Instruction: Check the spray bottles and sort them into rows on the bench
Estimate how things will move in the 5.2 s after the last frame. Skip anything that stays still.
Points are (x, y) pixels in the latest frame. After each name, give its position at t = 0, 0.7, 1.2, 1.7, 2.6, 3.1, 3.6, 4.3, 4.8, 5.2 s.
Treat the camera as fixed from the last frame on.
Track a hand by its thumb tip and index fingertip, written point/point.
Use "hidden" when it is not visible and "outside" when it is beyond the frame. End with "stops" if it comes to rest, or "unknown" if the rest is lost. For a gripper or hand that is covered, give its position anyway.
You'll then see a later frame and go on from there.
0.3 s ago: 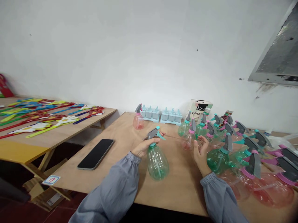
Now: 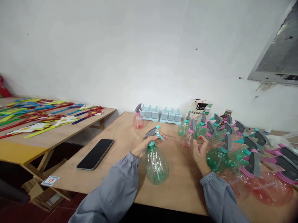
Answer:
green spray bottle: (156, 162) (156, 163) (155, 161) (131, 139) (132, 131) (132, 127) stops
pink spray bottle: (189, 139) (189, 139) (189, 139) (191, 139) (179, 144) (175, 145) (162, 151) (158, 152) (157, 156) (156, 158)
green spray bottle: (184, 128) (184, 128) (184, 128) (184, 128) (184, 128) (184, 128) (184, 128) (184, 132) (182, 146) (181, 147)
left hand: (160, 136)/(160, 136) (160, 137)/(161, 139) (159, 134)/(158, 139) (140, 123)/(138, 122) unknown
right hand: (194, 141)/(199, 136) (191, 141)/(197, 137) (189, 142)/(196, 137) (185, 142)/(196, 135) (174, 149)/(182, 139) (171, 153)/(178, 141) (163, 155)/(170, 140) (178, 135)/(188, 130) (178, 151)/(187, 140) (178, 151)/(186, 141)

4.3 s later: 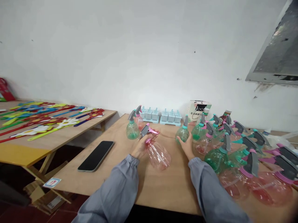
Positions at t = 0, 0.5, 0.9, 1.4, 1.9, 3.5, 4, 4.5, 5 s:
pink spray bottle: (157, 154) (156, 157) (155, 160) (154, 161) (151, 162) (125, 139) stops
green spray bottle: (183, 133) (181, 147) (181, 148) (180, 148) (178, 149) (174, 152) (169, 157) (160, 160) (155, 161)
pink spray bottle: (237, 181) (237, 181) (237, 181) (237, 181) (237, 181) (237, 181) (237, 181) (239, 182) (192, 162)
right hand: (178, 136)/(188, 131) (178, 152)/(186, 141) (177, 152)/(186, 142) (176, 153)/(184, 143) (175, 154)/(183, 143) (171, 159)/(176, 145) (178, 172)/(177, 157) (231, 176)/(248, 169) (187, 160)/(190, 151)

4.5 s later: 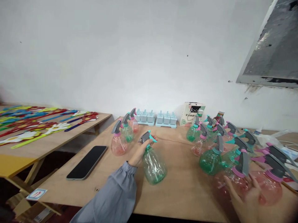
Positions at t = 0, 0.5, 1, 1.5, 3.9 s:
green spray bottle: (154, 164) (149, 164) (148, 167) (150, 163) (106, 160)
pink spray bottle: (231, 183) (186, 164) (178, 151) (178, 151) (161, 160)
left hand: (153, 138)/(154, 137) (150, 139)/(154, 138) (151, 136)/(152, 142) (150, 136)/(152, 141) (168, 143)/(164, 134)
right hand: (224, 176)/(241, 168) (182, 162)/(185, 153) (173, 149)/(177, 142) (173, 149)/(177, 142) unknown

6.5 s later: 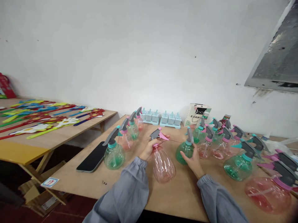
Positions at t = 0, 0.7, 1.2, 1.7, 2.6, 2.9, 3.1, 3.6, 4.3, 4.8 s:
pink spray bottle: (162, 162) (164, 163) (165, 162) (164, 160) (155, 148) (156, 139) (153, 126) (151, 125) stops
green spray bottle: (185, 151) (185, 151) (185, 151) (185, 151) (185, 151) (185, 151) (185, 151) (184, 151) (168, 154) (164, 163)
left hand: (163, 141)/(166, 134) (164, 142)/(167, 134) (166, 142)/(167, 137) (164, 141)/(164, 132) (162, 149)/(151, 133) (157, 145)/(154, 134) (155, 131)/(151, 122) (153, 127)/(149, 120) (174, 144)/(170, 133) (166, 142)/(167, 141)
right hand: (182, 150)/(190, 142) (182, 150)/(189, 142) (181, 150)/(189, 142) (181, 150)/(189, 143) (181, 151)/(189, 143) (181, 150)/(189, 143) (182, 150)/(188, 143) (180, 151)/(187, 142) (184, 152)/(190, 140) (200, 144)/(213, 140)

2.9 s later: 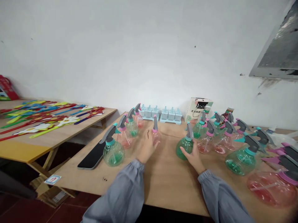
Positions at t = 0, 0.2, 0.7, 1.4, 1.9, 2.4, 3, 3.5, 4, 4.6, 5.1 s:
pink spray bottle: (155, 135) (152, 123) (150, 121) (148, 119) (148, 119) (148, 119) (148, 119) (148, 119) (148, 119) (148, 119) hidden
green spray bottle: (185, 147) (185, 147) (184, 147) (167, 151) (162, 160) (163, 159) (163, 158) (151, 144) (147, 140) (148, 128) (147, 128)
pink spray bottle: (206, 142) (206, 142) (206, 142) (206, 142) (207, 142) (197, 143) (193, 143) (193, 143) (192, 143) (187, 145) (175, 150)
left hand: (157, 141)/(153, 130) (154, 127)/(151, 118) (152, 123)/(149, 116) (173, 140)/(169, 129) (165, 139)/(166, 137) (163, 137)/(164, 137) (166, 140)/(167, 133) (159, 133)/(158, 129) (152, 132)/(146, 126) (152, 124)/(145, 119) (181, 146)/(171, 127)
right hand: (181, 146)/(189, 138) (182, 146)/(189, 138) (180, 147)/(187, 138) (184, 148)/(191, 135) (201, 139)/(215, 135) (192, 142)/(201, 136) (190, 143)/(198, 137) (189, 143)/(198, 137) (189, 144)/(198, 137) (181, 148)/(190, 138) (169, 159)/(175, 143)

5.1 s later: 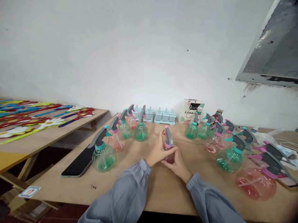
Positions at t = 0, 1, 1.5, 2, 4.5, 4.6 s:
pink spray bottle: (169, 152) (157, 161) (159, 161) (160, 160) (136, 142) (136, 142)
green spray bottle: (192, 129) (183, 143) (181, 145) (182, 146) (156, 164) (155, 163)
left hand: (174, 148)/(165, 128) (158, 139)/(161, 138) (158, 139)/(159, 140) (158, 140)/(158, 141) (159, 140)/(160, 136) (159, 139)/(160, 136)
right hand: (162, 161)/(169, 144) (179, 144)/(189, 137) (177, 147)/(186, 139) (177, 147)/(186, 139) unknown

